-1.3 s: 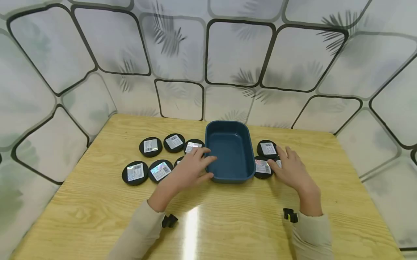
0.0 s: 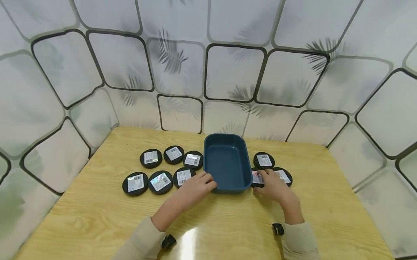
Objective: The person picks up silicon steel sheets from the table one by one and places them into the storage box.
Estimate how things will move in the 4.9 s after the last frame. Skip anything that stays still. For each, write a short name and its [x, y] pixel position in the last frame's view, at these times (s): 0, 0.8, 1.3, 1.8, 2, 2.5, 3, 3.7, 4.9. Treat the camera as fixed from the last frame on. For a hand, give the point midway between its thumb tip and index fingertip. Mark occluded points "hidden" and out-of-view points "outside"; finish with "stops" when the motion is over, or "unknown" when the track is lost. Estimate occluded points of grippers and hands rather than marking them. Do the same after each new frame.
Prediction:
black round steel sheet with barcode label: [258, 178] [257, 178] [258, 178] [263, 170] [266, 166] [259, 163] [247, 166] [223, 170] [217, 178]
right hand: [255, 179] [254, 179] [256, 176] [261, 168] [264, 164] [259, 162] [246, 164] [222, 169] [216, 172]

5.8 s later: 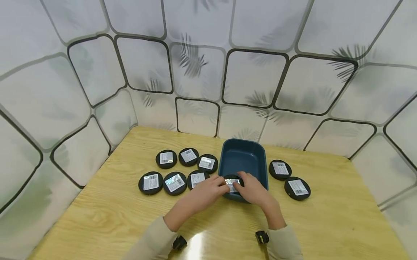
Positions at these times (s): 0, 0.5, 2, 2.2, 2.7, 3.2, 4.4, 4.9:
right hand: [234, 178] [240, 175] [283, 183] [284, 185] [288, 186] [290, 189] [295, 188] [295, 186]

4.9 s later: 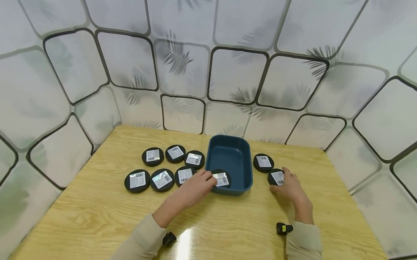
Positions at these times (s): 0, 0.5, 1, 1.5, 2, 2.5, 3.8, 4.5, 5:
black round steel sheet with barcode label: [278, 178] [278, 179] [277, 179] [277, 182] [275, 178] [269, 173] [240, 159] [224, 158] [223, 157]
right hand: [277, 177] [278, 178] [278, 178] [275, 181] [274, 178] [268, 173] [239, 159] [225, 155] [224, 155]

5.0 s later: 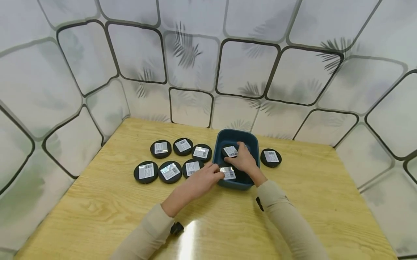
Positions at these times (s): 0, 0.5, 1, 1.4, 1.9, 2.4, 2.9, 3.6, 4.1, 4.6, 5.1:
right hand: [231, 149] [232, 148] [234, 146] [237, 147] [235, 146] [235, 147] [241, 145] [266, 151] [270, 157] [275, 158] [276, 160]

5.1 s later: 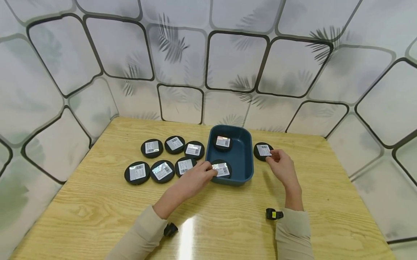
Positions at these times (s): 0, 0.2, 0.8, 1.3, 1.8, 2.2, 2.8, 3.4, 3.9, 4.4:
right hand: [269, 154] [269, 155] [269, 156] [267, 156] [268, 153] [264, 149] [261, 148] [262, 153] [262, 156] [263, 157]

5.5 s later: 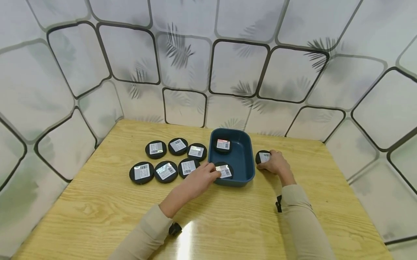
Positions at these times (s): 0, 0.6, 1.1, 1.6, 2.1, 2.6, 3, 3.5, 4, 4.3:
black round steel sheet with barcode label: [265, 157] [264, 157] [264, 157] [264, 157] [263, 160] [263, 163] [263, 161] [262, 153] [244, 155] [241, 157]
right hand: [263, 159] [263, 158] [263, 158] [263, 158] [263, 161] [263, 164] [263, 160] [260, 152] [242, 155] [239, 156]

